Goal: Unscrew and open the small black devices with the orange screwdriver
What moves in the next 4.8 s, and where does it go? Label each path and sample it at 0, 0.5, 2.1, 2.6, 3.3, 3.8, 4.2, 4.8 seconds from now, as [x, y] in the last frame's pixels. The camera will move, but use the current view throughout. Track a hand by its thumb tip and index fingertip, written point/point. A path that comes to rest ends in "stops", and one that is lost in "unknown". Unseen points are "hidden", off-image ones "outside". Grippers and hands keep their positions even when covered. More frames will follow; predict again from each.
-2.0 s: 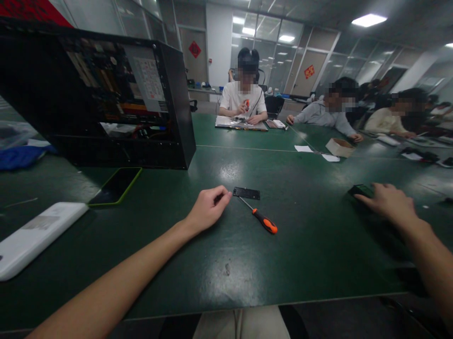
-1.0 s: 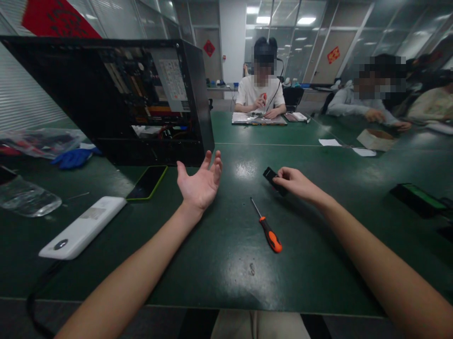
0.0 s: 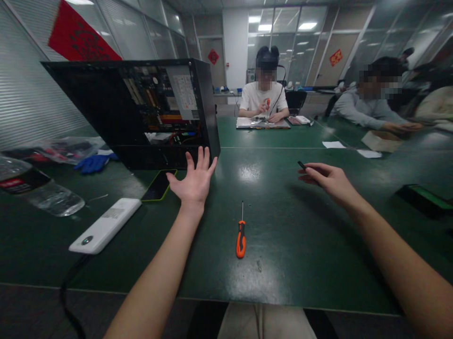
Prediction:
flat black device cover: [311, 170] [427, 181] [415, 191] [413, 194] [422, 197] stops
left hand: [166, 173]/[186, 155] [172, 174]/[191, 160] [190, 168]/[206, 165] [191, 167]/[208, 165] [189, 167]/[207, 165] [190, 167]/[208, 165] [190, 167]/[208, 165] [213, 174]/[210, 166]
right hand: [305, 170]/[301, 167] [415, 183]/[423, 182] [418, 187]/[418, 191] [404, 200]/[414, 195] outside outside outside outside

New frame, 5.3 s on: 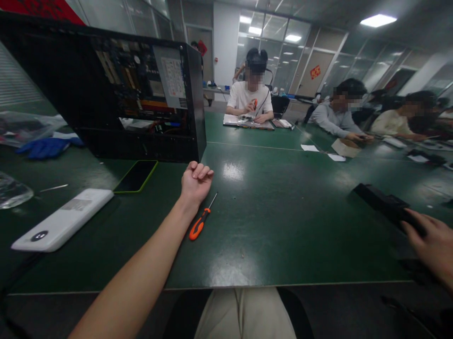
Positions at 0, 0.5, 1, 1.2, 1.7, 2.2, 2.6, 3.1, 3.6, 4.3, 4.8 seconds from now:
orange and black screwdriver: [202, 219] [202, 219] [202, 219] [202, 219] [205, 215] [257, 179] [282, 171] [277, 175] [274, 177] [270, 181] [264, 184]
small black device body with green circuit board: [403, 218] [293, 192] [252, 207] [251, 207] [254, 207] [254, 207] [256, 204] [255, 205] [255, 205] stops
flat black device cover: [404, 212] [294, 186] [252, 201] [251, 201] [254, 201] stops
left hand: [200, 163]/[193, 170] [207, 170]/[201, 166] [224, 173]/[223, 169] [230, 175]/[229, 172] [213, 159]/[215, 161] [239, 171]/[240, 175] [258, 211]/[260, 201] [257, 211]/[260, 201] [257, 212]/[259, 201] [254, 214]/[257, 200] [251, 213]/[255, 200]
right hand: [403, 223]/[403, 206] [299, 197]/[290, 182] [254, 211]/[251, 199] [253, 214]/[252, 204] [198, 242]/[197, 240] [267, 176]/[260, 164] [294, 163]/[289, 152] [285, 168]/[281, 157] [280, 171]/[270, 163] [267, 180]/[260, 179] [262, 182]/[262, 186]

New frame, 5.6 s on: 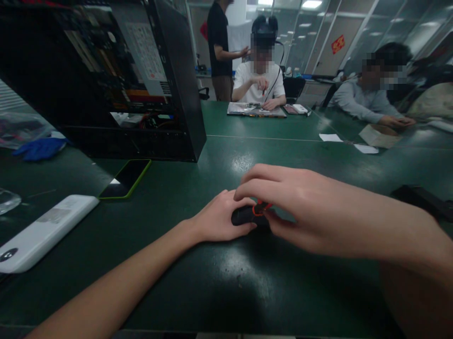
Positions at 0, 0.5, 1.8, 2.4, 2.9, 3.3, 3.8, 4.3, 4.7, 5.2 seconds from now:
orange and black screwdriver: [261, 207] [266, 200] [266, 207] [299, 212] [323, 215] [317, 214] [316, 221] [313, 226] [311, 229] [309, 227]
left hand: [254, 225]/[258, 208] [255, 226]/[258, 208] [248, 225]/[251, 209] [260, 230]/[263, 214] [261, 227]/[264, 212] [262, 230]/[264, 211] stops
right hand: [262, 213]/[249, 211] [259, 212]/[253, 203] [270, 211]/[250, 211] [299, 217]/[294, 221] [321, 219]/[309, 220] [315, 218]/[304, 219] [309, 225]/[296, 225] [306, 228]/[289, 224] [309, 234]/[292, 227] [303, 229]/[293, 233]

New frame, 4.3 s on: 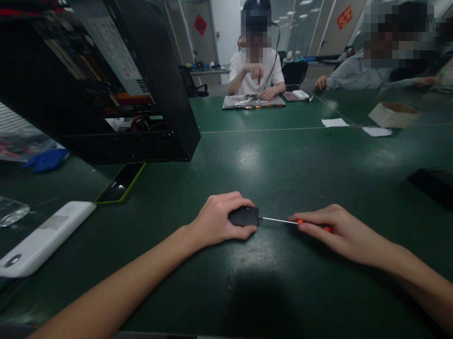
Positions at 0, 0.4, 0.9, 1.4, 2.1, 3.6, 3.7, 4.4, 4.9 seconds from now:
orange and black screwdriver: [307, 224] [305, 227] [303, 225] [306, 230] [273, 227] [267, 223] [267, 223] [296, 236] [280, 241]
left hand: [253, 229]/[254, 210] [254, 232]/[252, 212] [254, 232]/[253, 211] [256, 227]/[255, 210] [256, 229]/[255, 209] [231, 227]/[237, 206] [231, 226]/[237, 206] [238, 226]/[241, 204] [237, 247]/[251, 199]
right hand: [299, 226]/[282, 222] [302, 233]/[286, 225] [296, 227]/[287, 232] [302, 235]/[287, 229] [271, 233]/[265, 223] [265, 229]/[261, 217] [266, 228]/[261, 217] [293, 240]/[284, 227] [276, 248]/[271, 231]

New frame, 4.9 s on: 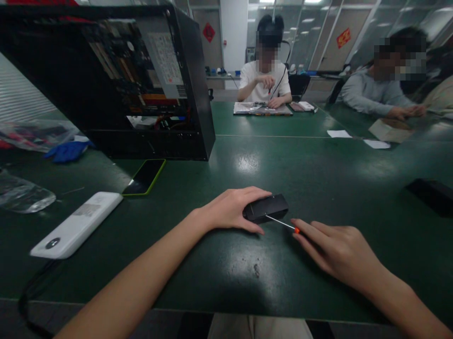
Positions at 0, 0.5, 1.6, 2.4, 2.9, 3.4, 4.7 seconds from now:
orange and black screwdriver: [302, 233] [303, 235] [307, 222] [309, 223] [312, 218] [320, 218] [325, 216]
flat black device cover: [266, 206] [269, 215] [266, 217] [265, 218] [264, 211] [266, 208] [271, 208]
left hand: [263, 238]/[274, 196] [266, 249]/[286, 204] [270, 256]/[281, 199] [265, 252]/[282, 199] [264, 237]/[277, 197] [270, 235]/[277, 193] [274, 238]/[284, 194]
right hand: [300, 239]/[293, 224] [300, 241]/[290, 236] [299, 231]/[303, 236] [302, 232]/[307, 234] [306, 228]/[307, 231] [311, 224]/[309, 229] [316, 224]/[321, 232]

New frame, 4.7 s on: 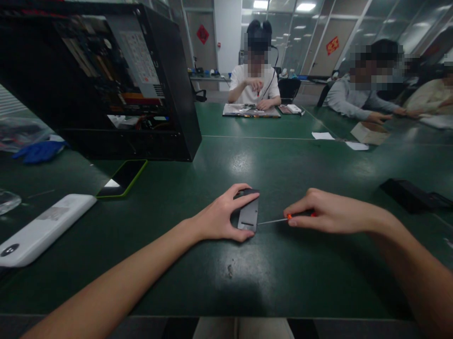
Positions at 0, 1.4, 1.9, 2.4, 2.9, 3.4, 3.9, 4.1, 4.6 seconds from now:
orange and black screwdriver: [296, 217] [293, 226] [288, 237] [290, 239] [296, 241] stops
small black device body with green circuit board: [248, 216] [249, 220] [249, 218] [249, 217] [249, 217] [246, 221] [237, 220] [244, 208] [450, 218]
flat black device cover: [248, 210] [249, 214] [249, 213] [239, 203] [224, 183] [226, 202] stops
left hand: [250, 239]/[261, 195] [251, 243]/[262, 197] [251, 240]/[262, 197] [249, 219]/[256, 188] [219, 172]/[233, 188] [215, 191]/[219, 191] [219, 183]/[215, 190] [219, 179]/[212, 189] [225, 185]/[216, 192]
right hand: [287, 225]/[293, 233] [283, 235]/[281, 234] [281, 243]/[282, 235] [282, 229]/[283, 219] [237, 184]/[230, 186] [263, 216]/[235, 208] [251, 222]/[234, 205] [255, 215]/[244, 197] [432, 221]/[452, 218]

